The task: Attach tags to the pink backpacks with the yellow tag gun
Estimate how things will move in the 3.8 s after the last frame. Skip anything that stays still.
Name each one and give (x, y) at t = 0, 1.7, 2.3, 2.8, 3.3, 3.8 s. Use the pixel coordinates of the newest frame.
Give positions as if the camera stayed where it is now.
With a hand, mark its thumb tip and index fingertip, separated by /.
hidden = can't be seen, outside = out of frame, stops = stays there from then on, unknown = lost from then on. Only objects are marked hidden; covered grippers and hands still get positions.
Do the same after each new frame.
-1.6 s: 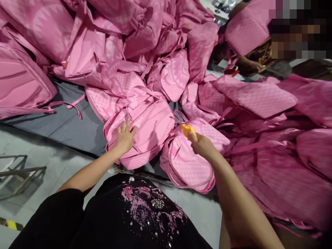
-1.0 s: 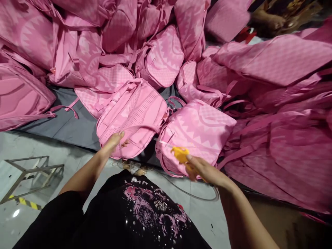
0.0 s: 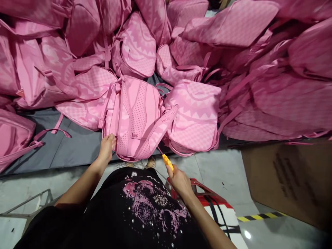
pink patterned backpack: hidden (135, 115) (135, 114) (135, 115) (134, 118) (133, 121)
yellow tag gun: (168, 163) hidden (152, 170) (155, 171) (173, 164) (175, 148)

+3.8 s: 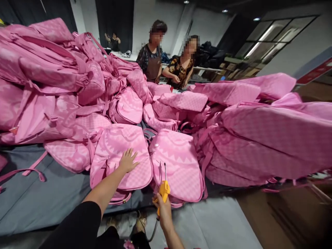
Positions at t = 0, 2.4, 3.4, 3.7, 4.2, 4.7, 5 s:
yellow tag gun: (163, 192) hidden (161, 182) (163, 181) (169, 186) (173, 188) (173, 191)
small white tag: hidden hidden hidden (153, 185) (157, 192) (158, 188) (159, 192)
left hand: (140, 159)/(138, 149) (173, 152)/(167, 154) (152, 180)/(148, 180) (152, 181)/(148, 181) (158, 188)/(154, 188) (158, 185)/(153, 189) (160, 187)/(155, 196)

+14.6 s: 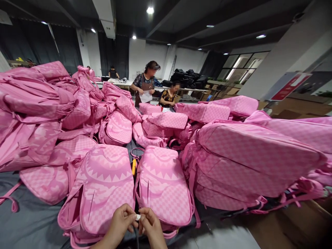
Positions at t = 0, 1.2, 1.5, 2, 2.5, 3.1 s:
small white tag: (138, 217) (138, 221) (138, 221) (163, 238) outside outside
left hand: (138, 213)/(134, 215) (139, 218)/(134, 221) (140, 221)/(138, 217) unknown
right hand: (139, 214)/(139, 213) (141, 216)/(142, 223) (142, 219)/(142, 223) (160, 238)/(161, 238) outside outside

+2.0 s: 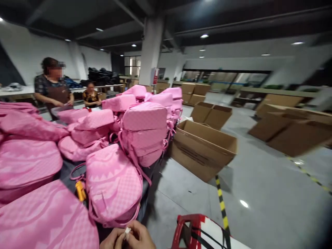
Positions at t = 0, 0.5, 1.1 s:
small white tag: (127, 230) (183, 182) (205, 152)
right hand: (125, 234)/(127, 231) (186, 183)/(181, 183) (213, 154)/(209, 153)

